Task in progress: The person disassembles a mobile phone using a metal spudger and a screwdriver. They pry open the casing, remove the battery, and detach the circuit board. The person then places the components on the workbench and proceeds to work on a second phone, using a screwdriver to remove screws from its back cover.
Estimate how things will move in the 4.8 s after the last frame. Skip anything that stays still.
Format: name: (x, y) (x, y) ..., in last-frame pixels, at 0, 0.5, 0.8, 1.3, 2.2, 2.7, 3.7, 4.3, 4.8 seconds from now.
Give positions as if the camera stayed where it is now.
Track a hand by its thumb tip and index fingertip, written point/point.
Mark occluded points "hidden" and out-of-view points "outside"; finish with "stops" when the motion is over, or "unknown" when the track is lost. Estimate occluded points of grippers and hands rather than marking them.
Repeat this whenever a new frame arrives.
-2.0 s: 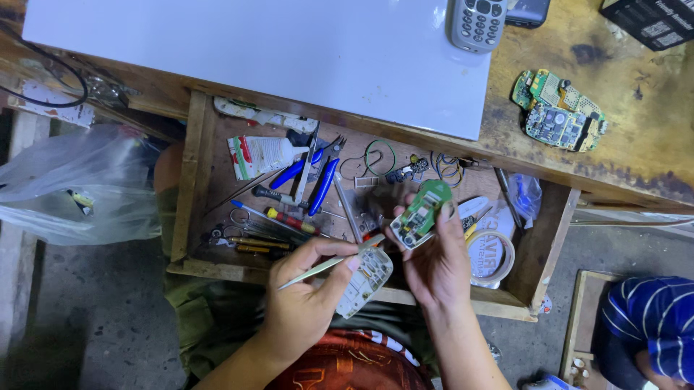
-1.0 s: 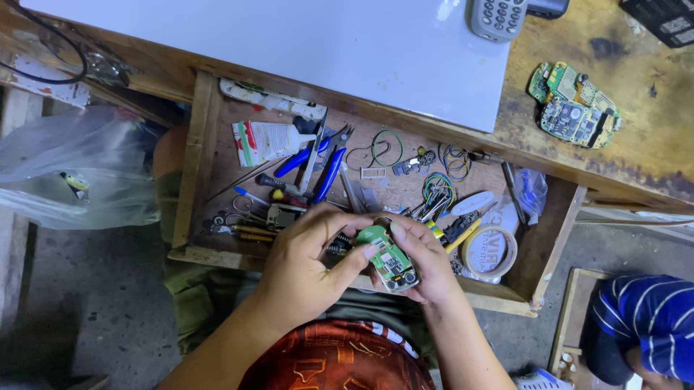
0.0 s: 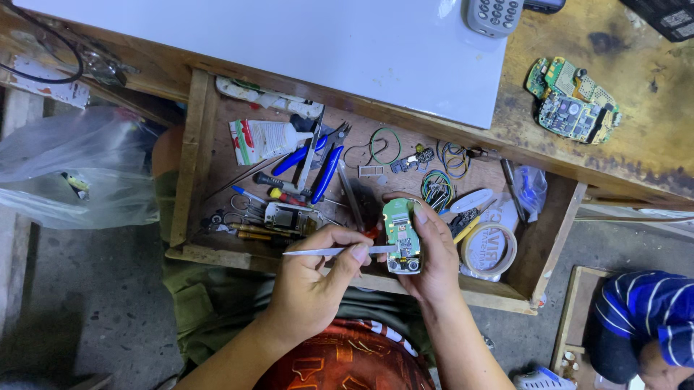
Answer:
green circuit board with screen: (401, 235) (403, 236) (399, 240) (394, 241) (416, 222) (415, 223) stops
phone front housing with screen window: (402, 243) (404, 243) (401, 247) (396, 247) (413, 229) (413, 231) stops
flat metal spudger: (338, 250) (339, 246) (342, 250) (326, 239) (379, 253) (381, 266) (375, 267) (375, 268) (378, 262)
left hand: (360, 251)/(368, 247) (358, 249)/(367, 245) (358, 250)/(369, 243) (343, 241)/(355, 240) (377, 279)/(377, 266) (384, 284)/(384, 254) (379, 281)/(380, 253) (377, 283)/(380, 257) (382, 273)/(382, 248)
right hand: (420, 213)/(391, 199) (419, 214)/(390, 203) (415, 216)/(384, 206) (407, 218)/(380, 207) (438, 205)/(421, 181) (442, 207)/(427, 184) (435, 209)/(428, 187) stops

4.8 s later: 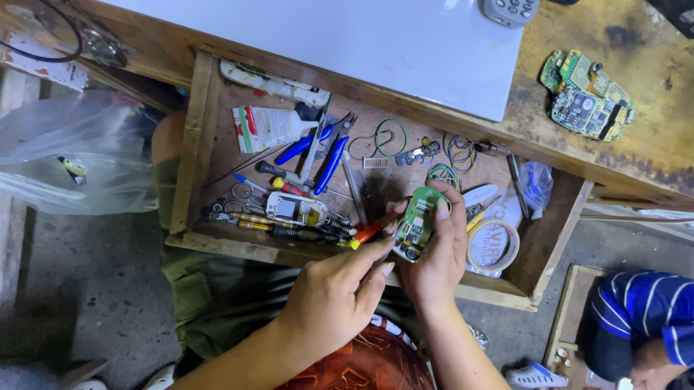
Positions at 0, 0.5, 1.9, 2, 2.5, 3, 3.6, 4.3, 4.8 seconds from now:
green circuit board with screen: (416, 223) (379, 248) (382, 245) (380, 246) (365, 251) (361, 267) (368, 259) (371, 256) (361, 248)
phone front housing with screen window: (414, 231) (388, 248) (392, 249) (391, 250) (380, 238) (378, 243) (384, 241) (390, 239) (393, 243)
flat metal spudger: (383, 259) hidden hidden hidden hidden (343, 233) (336, 230) (325, 221) (316, 215)
left hand: (387, 270)/(387, 244) (358, 239)/(363, 213) (357, 279)/(365, 267) (358, 277)/(366, 266) (368, 253)/(363, 242) (372, 254)/(364, 251) (370, 243)/(363, 250) (374, 243)/(366, 247) (358, 231)/(355, 239)
right hand: (442, 208)/(431, 185) (396, 216)/(361, 205) (387, 232)/(368, 205) (382, 235)/(364, 205) (410, 225)/(363, 221) (400, 228)/(367, 230) (415, 210)/(369, 227) (426, 209)/(377, 224) (446, 203)/(388, 219)

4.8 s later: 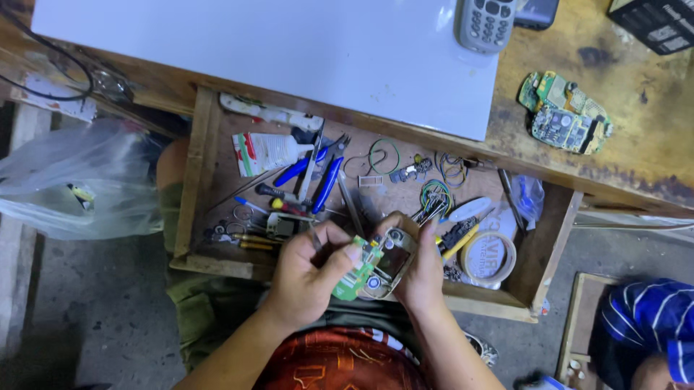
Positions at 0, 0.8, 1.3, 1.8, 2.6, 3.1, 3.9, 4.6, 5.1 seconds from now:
green circuit board with screen: (357, 269) (367, 245) (380, 226) (376, 230) (364, 209) (365, 210) (357, 194) (502, 122) (498, 123)
phone front housing with screen window: (389, 263) (389, 266) (396, 255) (389, 266) (389, 262) (390, 258) (404, 261) (399, 257) (406, 256)
flat metal spudger: (314, 238) (315, 238) (314, 235) (333, 290) (308, 239) (306, 236) hidden hidden hidden
left hand: (354, 253)/(352, 261) (354, 245)/(361, 236) (359, 245)/(359, 236) (362, 256)/(355, 244) (342, 230)/(351, 229) (340, 228)/(353, 228) (345, 221)/(345, 207) (510, 166)/(512, 126) (339, 203)/(333, 180)
right hand: (437, 224)/(384, 240) (384, 245)/(384, 239) (398, 228)/(396, 226) (396, 246)/(386, 220) (394, 238)/(386, 213) (391, 231)/(386, 208) (458, 224)/(402, 201) (442, 215)/(411, 201) (451, 213)/(399, 208)

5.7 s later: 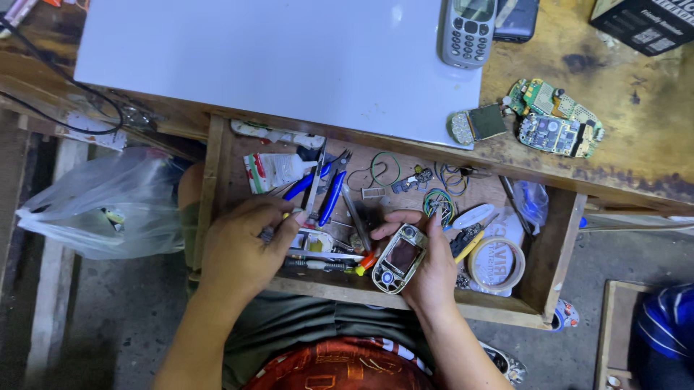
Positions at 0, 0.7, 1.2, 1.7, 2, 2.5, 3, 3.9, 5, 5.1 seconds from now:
phone front housing with screen window: (399, 259) (390, 257) (375, 231) (64, 196) (156, 254) hidden hidden hidden hidden hidden
white phone inner frame: (309, 241) (356, 238) (371, 240) (57, 195) (153, 255) hidden hidden hidden hidden hidden
circuit board with chips and gold end: (555, 135) (555, 135) (555, 135) (555, 135) (555, 135) (555, 135) (555, 135) (555, 135) (409, 244) (398, 254)
left hand: (305, 221)/(294, 211) (351, 252)/(340, 237) (344, 258)/(346, 236) (47, 225)/(47, 214) (137, 261)/(140, 253) (70, 244)/(82, 238) (129, 209)/(120, 206) (217, 197)/(199, 193) (289, 232)/(274, 207) (344, 267)/(336, 234)
right hand: (440, 217)/(392, 217) (433, 217)/(388, 224) (429, 225)/(378, 232) (359, 252)/(363, 216) (360, 243)/(354, 227) (367, 238)/(359, 225) (401, 227)/(354, 229) (491, 218)/(538, 196) (418, 272)/(445, 230) (407, 282)/(427, 238)

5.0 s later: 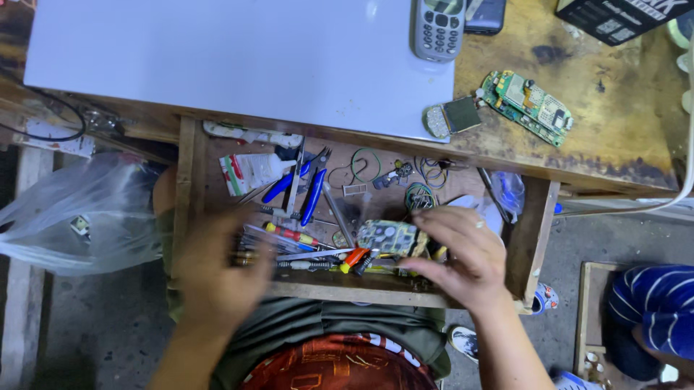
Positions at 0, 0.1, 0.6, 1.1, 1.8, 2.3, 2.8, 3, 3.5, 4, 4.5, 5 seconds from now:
green circuit board with screen: (453, 117) (453, 117) (453, 117) (453, 117) (453, 117) (453, 117) (453, 117) (453, 117) (455, 116) (362, 191) (362, 202) (380, 206)
circuit board with chips and gold end: (390, 237) (381, 248) (394, 243) (398, 235) (398, 239) (392, 232) (400, 226) (411, 214) (422, 214) (424, 213) (427, 221) (429, 222)
left hand: (267, 234)/(248, 210) (326, 266)/(315, 232) (370, 264)/(367, 247) (380, 264)/(374, 236) (394, 275)/(376, 238) (372, 257)/(382, 245) (382, 254)/(379, 241) (404, 221)/(388, 190) (445, 144)/(432, 107) (335, 212)/(362, 210) (334, 222)/(361, 224) (359, 226)/(363, 221)
right hand: (400, 264)/(424, 220) (391, 275)/(407, 230) (414, 246)/(409, 236) (429, 227)/(417, 220) (425, 230)/(416, 212) (417, 235)/(419, 213) (416, 233)/(422, 206) (425, 225)/(430, 199) (436, 221)/(441, 195) (437, 220)/(445, 194) (443, 224)/(448, 206) (447, 226)/(449, 214)

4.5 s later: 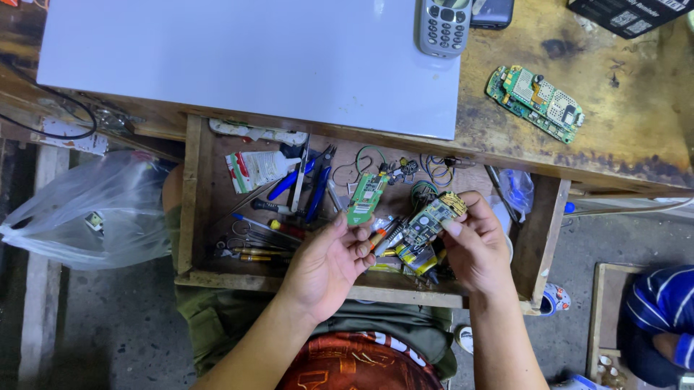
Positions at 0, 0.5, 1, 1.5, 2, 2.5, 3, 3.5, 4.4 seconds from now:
green circuit board with screen: (368, 198) (385, 203) (565, 110) (539, 114) (539, 114) (539, 114) (529, 104) (577, 79) (554, 89)
circuit board with chips and gold end: (434, 219) (435, 220) (433, 218) (455, 221) (563, 184) (553, 95) (562, 99) (605, 87) (585, 103)
stack of green shielded circuit boards: (536, 102) (536, 102) (536, 102) (536, 102) (536, 102) (536, 102) (527, 89) (583, 69) (562, 111)
grey keypad phone: (446, 22) (446, 22) (446, 22) (446, 22) (446, 22) (446, 22) (446, 22) (446, 22) (407, 54)
left hand: (339, 218)/(366, 221) (363, 223)/(367, 217) (545, 128)/(541, 76) (412, 177)/(416, 166) (337, 237)/(337, 226) (339, 237)/(336, 227) (338, 236)/(336, 225) (340, 237)/(339, 226) (338, 263)/(335, 252)
right hand: (450, 223)/(455, 205) (454, 225)/(456, 212) (448, 230)/(452, 216) (472, 228)/(469, 209) (573, 199)/(590, 208) (566, 102)/(612, 59) (533, 132)/(590, 36) (566, 98)/(668, 29) (395, 77)/(435, 41)

